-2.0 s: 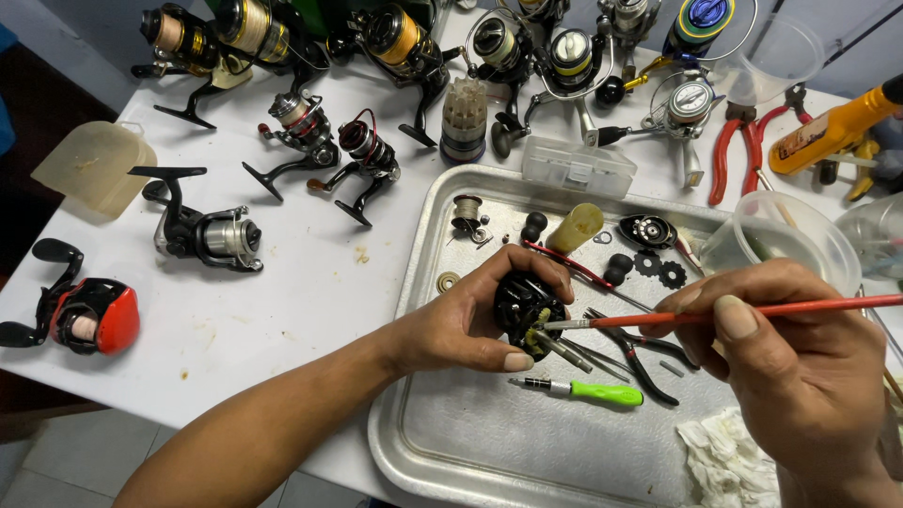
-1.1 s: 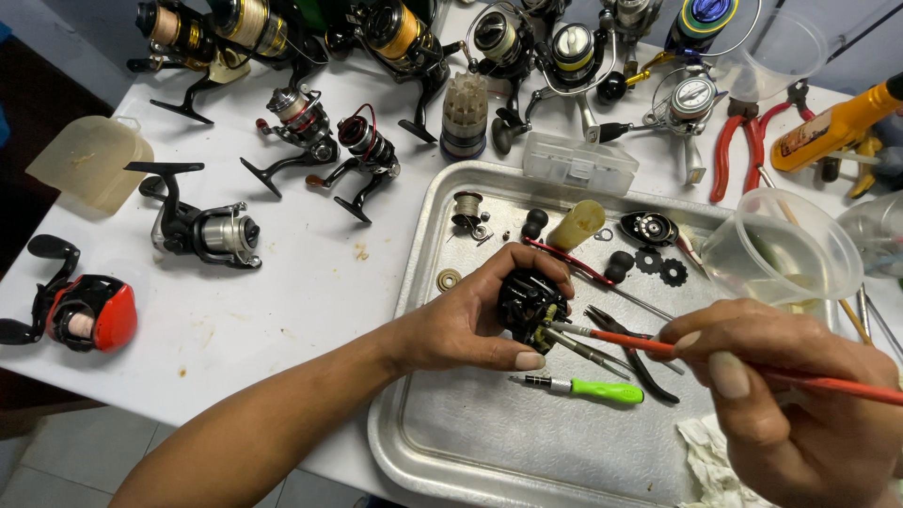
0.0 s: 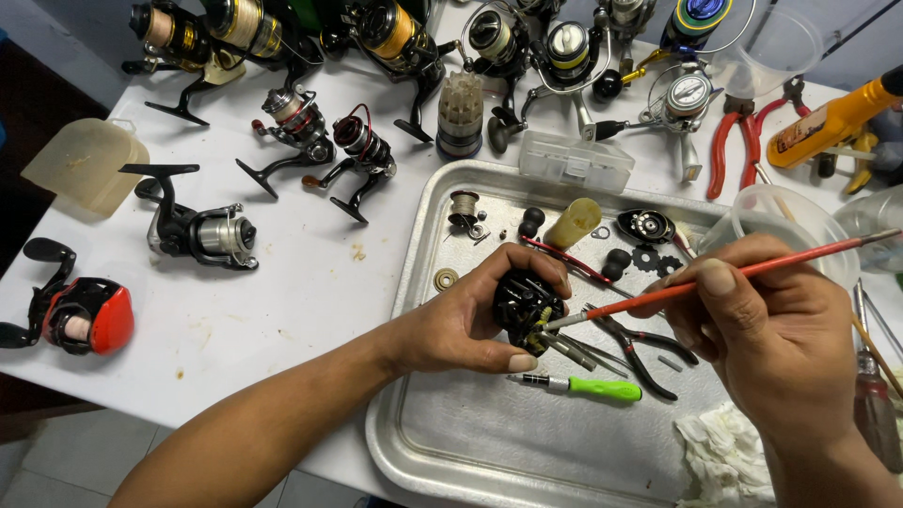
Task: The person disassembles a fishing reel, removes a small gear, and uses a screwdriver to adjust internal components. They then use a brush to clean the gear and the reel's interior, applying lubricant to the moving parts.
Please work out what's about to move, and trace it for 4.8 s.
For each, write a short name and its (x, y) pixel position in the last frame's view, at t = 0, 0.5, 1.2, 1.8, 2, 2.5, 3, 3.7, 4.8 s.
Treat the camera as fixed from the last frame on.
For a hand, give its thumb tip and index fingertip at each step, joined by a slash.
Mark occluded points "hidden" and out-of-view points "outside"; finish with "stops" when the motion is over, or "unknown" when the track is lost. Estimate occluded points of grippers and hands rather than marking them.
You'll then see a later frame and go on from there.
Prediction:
black baitcasting reel body: (528, 308) (528, 309) (519, 294) (506, 269) (502, 267) (504, 265) (522, 296) (528, 304) (530, 308)
red-handled paintbrush: (720, 278) (717, 279) (764, 244) (625, 171) (615, 172) (697, 156) (738, 280) (727, 283) (729, 298)
left hand: (524, 363)/(553, 282) (523, 365)/(552, 283) (508, 327)/(540, 258) (496, 285)/(506, 230) (494, 285)/(520, 235) (486, 277)/(508, 243) (523, 354)/(549, 268) (528, 368)/(559, 282) (533, 373)/(564, 289)
right hand: (706, 266)/(683, 286) (702, 266)/(681, 288) (817, 216)/(777, 244) (603, 172)/(614, 179) (587, 180)/(596, 192) (657, 164)/(661, 175) (774, 254)/(746, 271) (717, 262)/(688, 282) (708, 279)/(689, 292)

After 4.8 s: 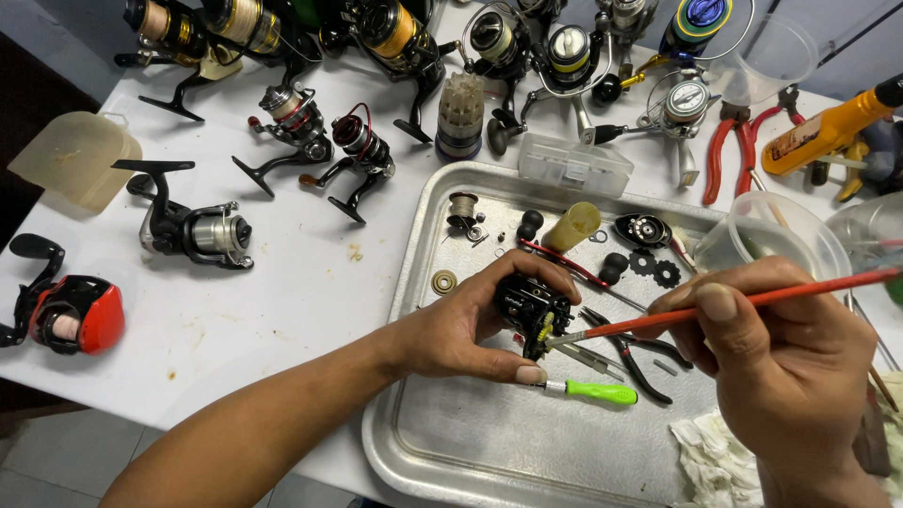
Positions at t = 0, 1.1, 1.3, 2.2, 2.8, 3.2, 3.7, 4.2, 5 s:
red-handled paintbrush: (731, 305) (619, 163) (633, 159) (730, 271) (709, 272) (697, 281) (710, 280) (726, 278) (613, 164)
left hand: (535, 377)/(566, 293) (533, 370)/(563, 293) (533, 367)/(562, 290) (530, 358)/(560, 275) (528, 360)/(560, 279) (529, 361)/(562, 280) (532, 363)/(564, 282) (532, 366)/(565, 284) (537, 360)/(567, 276)
right hand: (710, 286)/(690, 298) (591, 171)/(602, 186) (601, 157)/(611, 181) (733, 253)/(704, 271) (714, 259)/(689, 273) (702, 269)/(676, 281) (706, 266)/(680, 284) (726, 263)/(694, 281) (592, 167)/(597, 185)

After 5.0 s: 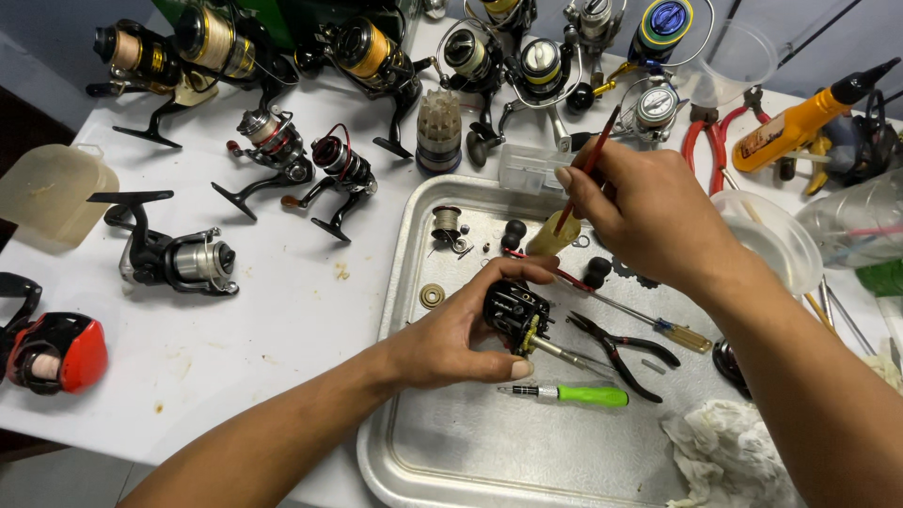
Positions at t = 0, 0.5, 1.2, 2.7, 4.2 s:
red-handled paintbrush: (587, 171) (626, 153) (732, 272) (702, 303) (703, 302)
right hand: (566, 175)/(573, 191) (601, 147)/(600, 180) (756, 254)/(735, 270) (699, 302)/(682, 299) (696, 303)/(681, 306)

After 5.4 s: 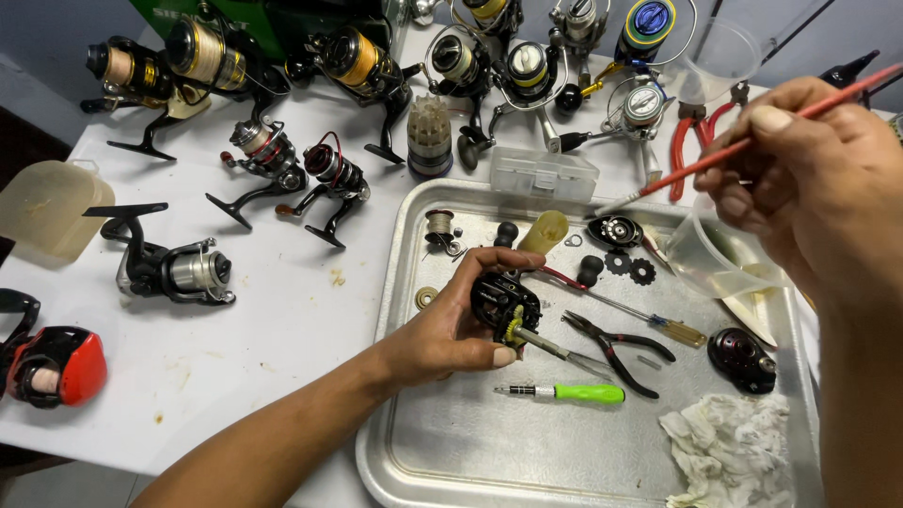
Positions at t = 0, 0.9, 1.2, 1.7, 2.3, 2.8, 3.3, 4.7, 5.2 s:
red-handled paintbrush: (748, 141) (662, 291) (670, 291) (667, 290) (582, 171) (583, 161) (727, 167) (661, 283) (667, 276)
left hand: (504, 357)/(524, 265) (505, 365)/(535, 269) (504, 365)/(535, 266) (504, 367)/(536, 267) (510, 361)/(534, 264) (509, 361)/(534, 260) (506, 358)/(529, 259) (512, 376)/(537, 263) (512, 376)/(538, 265)
right hand: (756, 117)/(752, 130) (670, 294)/(654, 289) (675, 296)/(658, 291) (666, 294)/(649, 286) (563, 180)/(577, 183) (558, 168)/(575, 181) (752, 133)/(734, 155) (660, 269)/(647, 287) (662, 261)/(650, 282)

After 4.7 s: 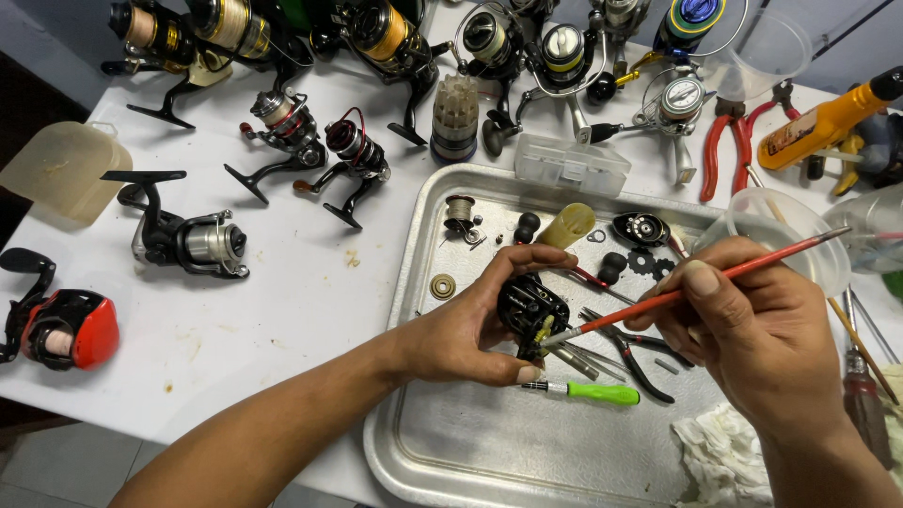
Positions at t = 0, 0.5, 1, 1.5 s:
red-handled paintbrush: (694, 288) (702, 281) (718, 282) (731, 366)
right hand: (695, 274)/(678, 291) (699, 265)/(682, 286) (712, 264)/(690, 281) (674, 353)/(657, 333)

